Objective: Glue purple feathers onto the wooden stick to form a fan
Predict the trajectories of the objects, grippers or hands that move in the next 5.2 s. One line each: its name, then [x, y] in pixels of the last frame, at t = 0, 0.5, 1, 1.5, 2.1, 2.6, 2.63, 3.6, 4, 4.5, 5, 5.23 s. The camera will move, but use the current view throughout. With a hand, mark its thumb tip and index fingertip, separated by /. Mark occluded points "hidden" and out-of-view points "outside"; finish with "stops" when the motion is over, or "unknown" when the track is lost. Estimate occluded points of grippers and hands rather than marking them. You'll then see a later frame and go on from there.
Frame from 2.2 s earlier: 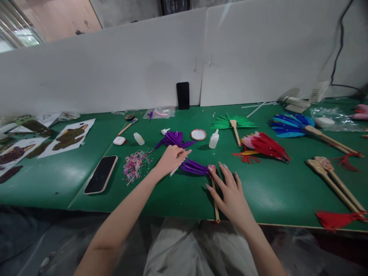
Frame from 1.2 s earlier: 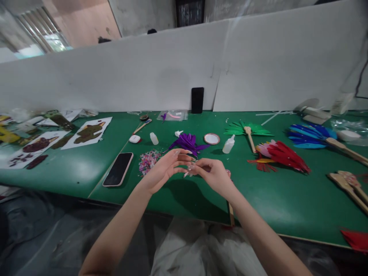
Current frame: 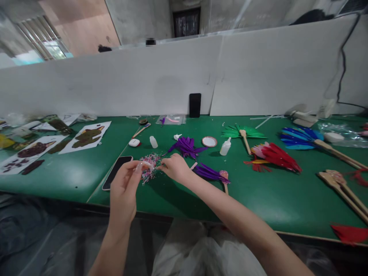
left hand: [140, 167]/[142, 164] [170, 159]/[171, 152] [176, 157]/[177, 161] [207, 157]/[202, 157] [208, 162]/[207, 160] [206, 162]/[206, 161] [206, 162]/[206, 161] [206, 165]/[205, 163] [203, 169]/[205, 163] [201, 164]/[203, 162] [206, 165]/[204, 165] [206, 165]/[206, 164]
right hand: [161, 169]/[159, 162] [189, 149]/[174, 162] [215, 165]/[208, 160] [214, 189]/[226, 166] [222, 184]/[221, 169] [222, 185]/[219, 171] [222, 185]/[219, 171] [220, 188]/[220, 171] stops

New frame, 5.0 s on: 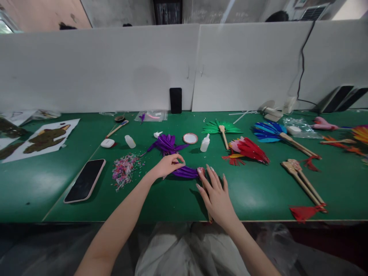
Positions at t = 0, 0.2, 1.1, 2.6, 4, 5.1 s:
wooden stick with purple feather fan: [197, 174] [197, 174] [190, 169] stops
left hand: [185, 165]/[184, 164] [185, 164]/[186, 164] [151, 151]/[149, 147] [174, 148]/[173, 152] [167, 144]/[165, 148] [173, 146]/[173, 150]
right hand: [200, 187]/[199, 170] [201, 187]/[200, 170] [193, 179]/[195, 164] [175, 159]/[173, 164] [174, 170]/[171, 170] [166, 182]/[168, 198]

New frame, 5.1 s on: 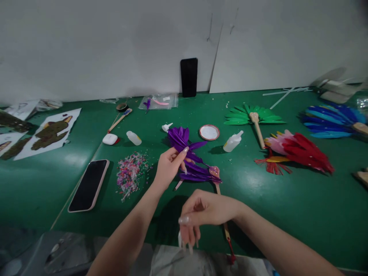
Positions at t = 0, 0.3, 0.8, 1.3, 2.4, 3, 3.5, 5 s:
single purple feather: [194, 157] [200, 159] [200, 164] hidden hidden hidden hidden hidden
left hand: [189, 150]/[188, 154] [197, 154]/[194, 157] [199, 157]/[195, 158] [124, 186]/[98, 171] [98, 201]/[86, 187] [91, 205]/[76, 192] [120, 213]/[102, 200] [151, 210]/[131, 193]
right hand: [183, 221]/[186, 242] [190, 238]/[180, 236] [218, 192]/[215, 172] [218, 195]/[214, 174] [218, 195]/[215, 175] [217, 195]/[215, 175] [220, 195]/[216, 175] [221, 195]/[217, 175]

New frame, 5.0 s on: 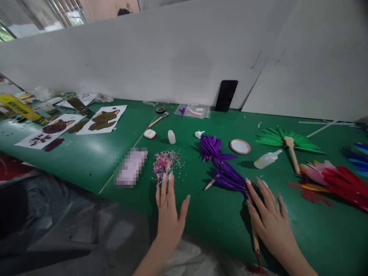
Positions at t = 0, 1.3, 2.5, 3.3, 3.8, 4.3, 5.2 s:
left hand: [184, 198]/[173, 177] [171, 187]/[161, 170] [202, 158]/[201, 143] [209, 150]/[201, 137] [207, 148]/[202, 137] [196, 140]/[195, 138] [144, 178]/[123, 166]

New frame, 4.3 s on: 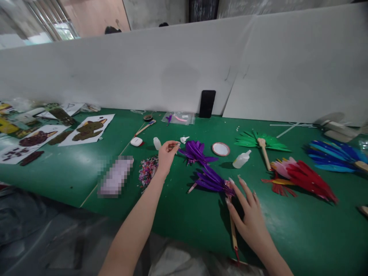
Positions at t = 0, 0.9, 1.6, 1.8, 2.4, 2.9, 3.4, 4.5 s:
left hand: [179, 146]/[178, 144] [128, 186]/[106, 176] [123, 190]/[107, 178] [123, 190]/[105, 179] [120, 191]/[104, 182] [121, 191]/[106, 181] [122, 190]/[107, 181] [127, 180]/[105, 170]
right hand: [231, 202]/[231, 183] [230, 172]/[235, 159] [229, 173]/[233, 160] [228, 173]/[233, 161] [227, 173]/[231, 161] stops

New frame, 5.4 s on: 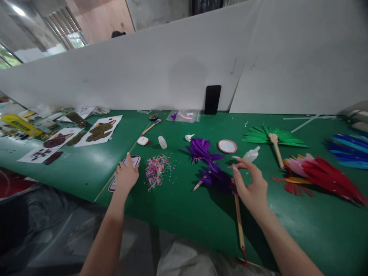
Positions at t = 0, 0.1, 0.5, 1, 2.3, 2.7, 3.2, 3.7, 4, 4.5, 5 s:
bunch of purple feathers: [200, 150] [200, 150] [200, 150] [202, 148] [212, 153] [215, 147] [199, 143] [201, 145] [204, 144] stops
single purple feather: hidden hidden hidden hidden hidden hidden [220, 157] [218, 149] [220, 151] [224, 142] [244, 143]
left hand: [137, 164]/[127, 155] [137, 164]/[128, 155] [137, 162]/[129, 155] [204, 159]/[213, 155] [221, 163]/[234, 161] [214, 155]/[211, 135] [204, 139]/[205, 143] [212, 146]/[210, 149] [218, 151]/[214, 152] [216, 150]/[214, 151] [212, 146]/[212, 147]
right hand: [235, 170]/[236, 159] [236, 170]/[237, 159] [238, 168]/[238, 157] [240, 164]/[242, 155] [233, 165]/[230, 166] [239, 162]/[238, 161] [233, 164]/[230, 162] [212, 158]/[214, 163] [216, 159]/[218, 168] [226, 152]/[226, 162] [231, 150]/[230, 159]

